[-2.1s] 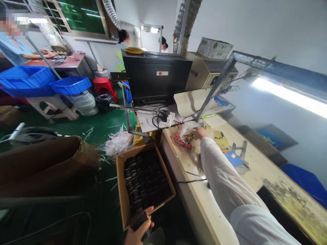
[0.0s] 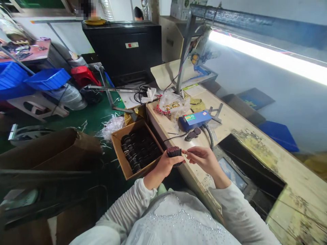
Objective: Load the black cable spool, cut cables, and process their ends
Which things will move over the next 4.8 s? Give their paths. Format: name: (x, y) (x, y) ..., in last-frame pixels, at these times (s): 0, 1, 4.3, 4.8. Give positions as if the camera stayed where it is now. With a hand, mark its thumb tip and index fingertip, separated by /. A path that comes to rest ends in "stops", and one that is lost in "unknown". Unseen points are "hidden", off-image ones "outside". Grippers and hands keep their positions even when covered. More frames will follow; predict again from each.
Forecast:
bundle of short black cables: (175, 155) (190, 158) outside outside
thin rubber band: (184, 154) (196, 176) hidden hidden
left hand: (185, 158)/(185, 154) (199, 165)/(196, 160) outside outside
right hand: (186, 154)/(185, 156) (200, 200)/(193, 164) unknown

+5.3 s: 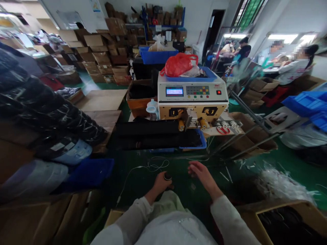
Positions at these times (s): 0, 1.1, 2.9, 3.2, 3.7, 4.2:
bundle of short black cables: (168, 177) (156, 161) outside outside outside outside
left hand: (172, 182)/(173, 178) (160, 164)/(160, 161) outside outside outside unknown
right hand: (190, 166)/(189, 164) (171, 133)/(172, 134) unknown

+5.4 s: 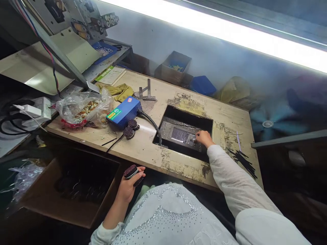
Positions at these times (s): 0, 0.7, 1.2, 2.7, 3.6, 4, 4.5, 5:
bundle of short black cables: (132, 174) (134, 173) (134, 165) (163, 155) (160, 155) (155, 161) stops
T-shaped metal scraper: (190, 137) (183, 123) (154, 118) (150, 118) stops
thin rubber band: (132, 174) (133, 173) (135, 168) hidden hidden hidden hidden hidden
left hand: (144, 172)/(141, 171) (143, 173)/(142, 171) (146, 167)/(144, 165) (174, 154)/(171, 144) (168, 155)/(166, 150) (163, 160)/(159, 157) stops
right hand: (198, 137)/(195, 136) (190, 124)/(188, 124) (156, 119)/(157, 118) (171, 149)/(170, 153) (168, 151)/(163, 151) (168, 166)/(158, 165) (162, 169)/(152, 165) (163, 169)/(153, 168)

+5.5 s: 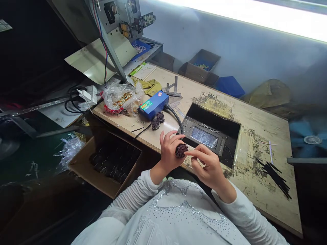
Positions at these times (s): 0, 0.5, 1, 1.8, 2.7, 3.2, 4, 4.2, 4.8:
bundle of short black cables: (181, 151) (181, 150) (181, 151) (181, 151) (181, 148) (184, 147) (200, 134) stops
left hand: (189, 151)/(185, 148) (188, 150)/(184, 148) (188, 150)/(184, 148) (188, 151)/(185, 148) (190, 149)/(188, 147) (192, 143)/(191, 143) (173, 143)/(172, 136) stops
right hand: (194, 158)/(184, 156) (193, 159)/(184, 161) (192, 156)/(182, 154) (195, 158)/(188, 163) (194, 147)/(188, 144) (195, 144)/(190, 145) (201, 132)/(202, 134) (199, 132)/(200, 133) (199, 131)/(201, 131)

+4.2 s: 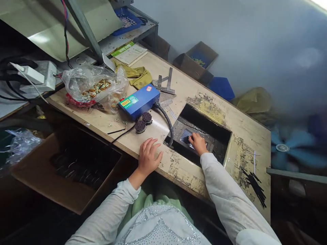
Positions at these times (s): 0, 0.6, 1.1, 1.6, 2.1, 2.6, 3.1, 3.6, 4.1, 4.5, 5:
bundle of short black cables: (190, 139) (188, 138) (191, 137) (225, 150) (186, 155) (186, 154) (200, 143) (198, 143) (199, 142) (213, 142) (226, 150)
left hand: (160, 152)/(161, 145) (160, 152)/(161, 146) (159, 152)/(161, 146) (160, 150)/(161, 145) (202, 164)/(195, 151) (195, 156)/(193, 148) (162, 153)/(161, 145) stops
right hand: (190, 137)/(191, 138) (190, 135)/(192, 135) (191, 135)/(193, 135) (229, 144)/(230, 149) (198, 153)/(194, 153) (196, 153)/(192, 155) (200, 141)/(200, 142) (198, 140)/(200, 140) (198, 140)/(200, 139) (215, 138)/(216, 140) (230, 144)/(230, 148)

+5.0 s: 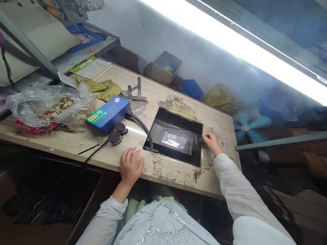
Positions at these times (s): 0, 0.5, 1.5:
bundle of short black cables: (200, 141) (173, 148) (164, 171)
left hand: (142, 157)/(141, 150) (171, 163)/(168, 155) (174, 173)/(173, 165)
right hand: (202, 134)/(203, 138) (179, 143)/(178, 144) (170, 169)/(162, 165)

